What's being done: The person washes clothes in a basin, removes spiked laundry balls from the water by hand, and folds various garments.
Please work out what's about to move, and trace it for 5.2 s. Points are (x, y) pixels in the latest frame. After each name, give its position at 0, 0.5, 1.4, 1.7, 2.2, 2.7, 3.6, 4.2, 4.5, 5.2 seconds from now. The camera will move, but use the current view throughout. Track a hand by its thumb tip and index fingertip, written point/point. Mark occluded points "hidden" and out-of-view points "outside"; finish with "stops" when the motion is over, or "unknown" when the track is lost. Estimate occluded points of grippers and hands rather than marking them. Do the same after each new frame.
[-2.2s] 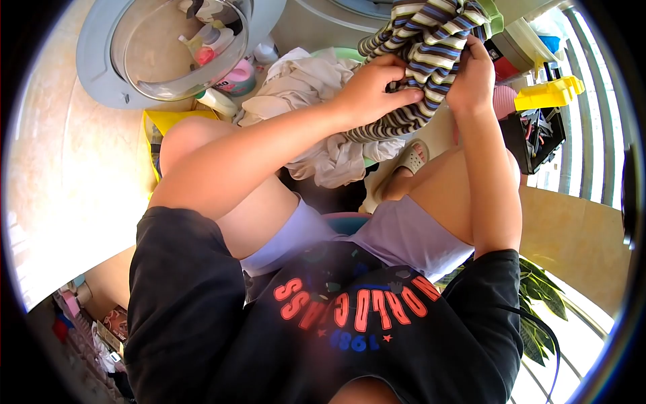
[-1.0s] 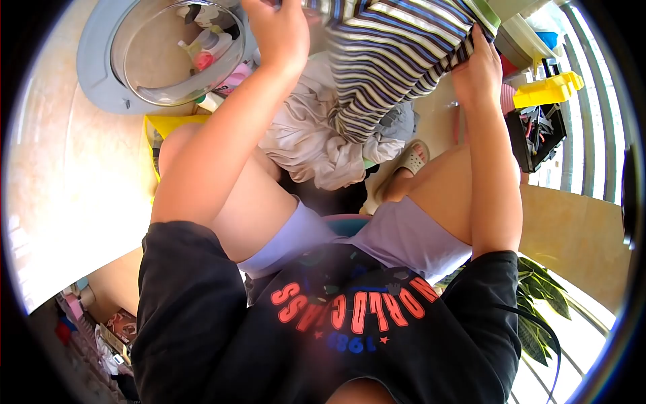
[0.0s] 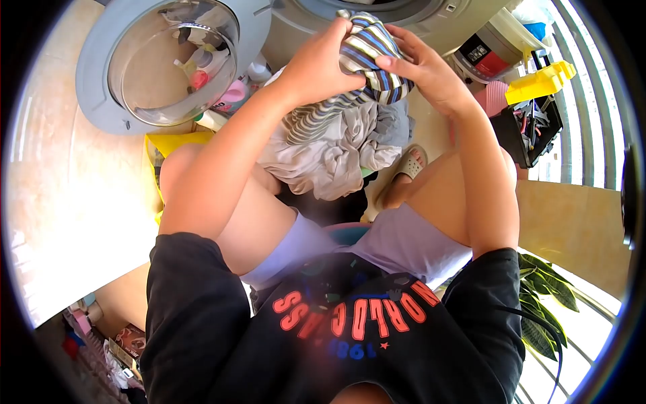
striped garment with green trim: (365, 63) (362, 65) (362, 74) (352, 87) (344, 91) (361, 62) hidden hidden hidden hidden
beige garment: (321, 151) (321, 151) (321, 151) (321, 151) (321, 151) (321, 151) (321, 151) (299, 136) (308, 134) (341, 136)
left hand: (358, 76)/(354, 30) (339, 36)/(309, 28) (354, 65)/(355, 49) (277, 41)/(332, 49) (322, 57)/(316, 38) (353, 93)/(339, 43) (280, 37)/(294, 32) (282, 131)/(291, 106) (278, 145)/(278, 133) (408, 190)/(400, 199)
right hand: (381, 59)/(381, 30) (404, 38)/(391, 35) (395, 60)/(379, 47) (420, 45)/(386, 44) (391, 54)/(356, 70) (360, 73)/(347, 61) (382, 87)/(396, 75) (345, 142)/(346, 131) (358, 138)/(355, 122) (356, 154)/(367, 130)

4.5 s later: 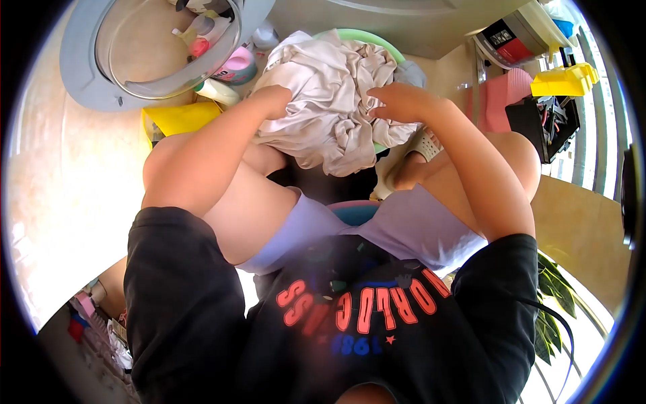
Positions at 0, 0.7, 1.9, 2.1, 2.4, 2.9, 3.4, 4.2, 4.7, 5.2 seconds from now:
beige garment: (323, 106) (370, 112) (373, 59) (365, 59) (371, 80) (384, 97) (369, 75) (359, 67) (328, 67) (337, 67)
left hand: (285, 116)/(286, 103) (442, 183)/(429, 189) outside outside (308, 84)/(300, 71) (343, 36)/(351, 36) outside outside outside outside
right hand: (376, 113)/(373, 95) (374, 131)/(386, 104) (482, 17)/(472, 15) (478, 15)/(472, 11) (482, 3)/outside (464, 17)/(454, 9) (400, 59)/(406, 18) (464, 2)/(456, 2) (352, 164)/(335, 130) (345, 58)/(343, 54)

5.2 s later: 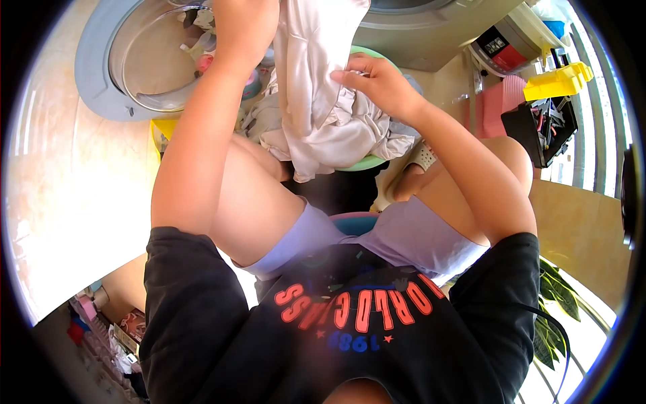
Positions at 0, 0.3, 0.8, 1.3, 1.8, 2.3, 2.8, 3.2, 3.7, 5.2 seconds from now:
beige garment: (318, 86) (329, 85) (344, 100) (337, 86) (342, 80) (372, 88) (357, 86) (328, 84) (318, 96) (366, 75)
left hand: outside outside (368, 41)/(370, 37) outside outside (409, 14)/outside outside outside outside (331, 27)/(334, 2)
right hand: (336, 75)/(336, 72) (388, 17)/(378, 18) outside (365, 59)/(362, 61) outside/(426, 15) outside (359, 54)/(369, 15) (331, 94)/(323, 78) (351, 110)/(342, 114) (410, 44)/(412, 35)

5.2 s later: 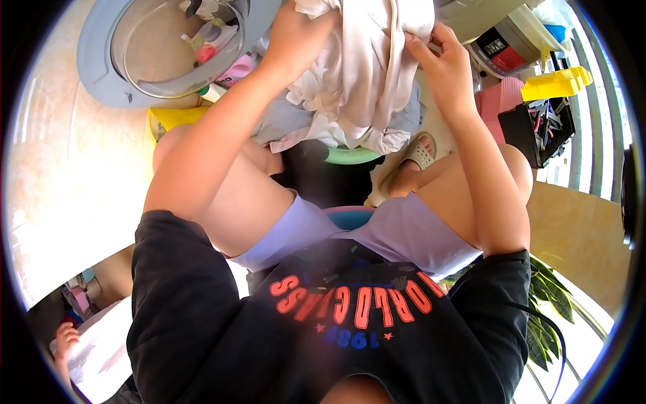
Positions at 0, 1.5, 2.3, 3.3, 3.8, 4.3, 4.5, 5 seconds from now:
white garment: (286, 66) (286, 66) (286, 66) (348, 21) (388, 31) (327, 79) (317, 79) (352, 86)
left hand: (331, 18)/outside (326, 35)/(333, 17) outside (334, 36)/(339, 13) outside outside outside outside
right hand: (408, 37)/(411, 29) (386, 80)/(369, 62) (337, 42)/(334, 43) outside (511, 11)/(498, 0) (367, 36)/(367, 11) (351, 74)/(359, 59) (440, 53)/(435, 42)

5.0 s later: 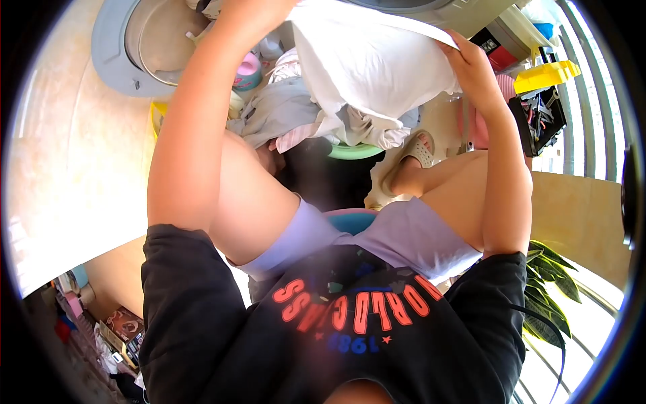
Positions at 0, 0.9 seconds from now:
white garment: (368, 66) (373, 103)
left hand: outside (270, 28)/(280, 27)
right hand: (442, 44)/(436, 35) (449, 118)/(423, 114)

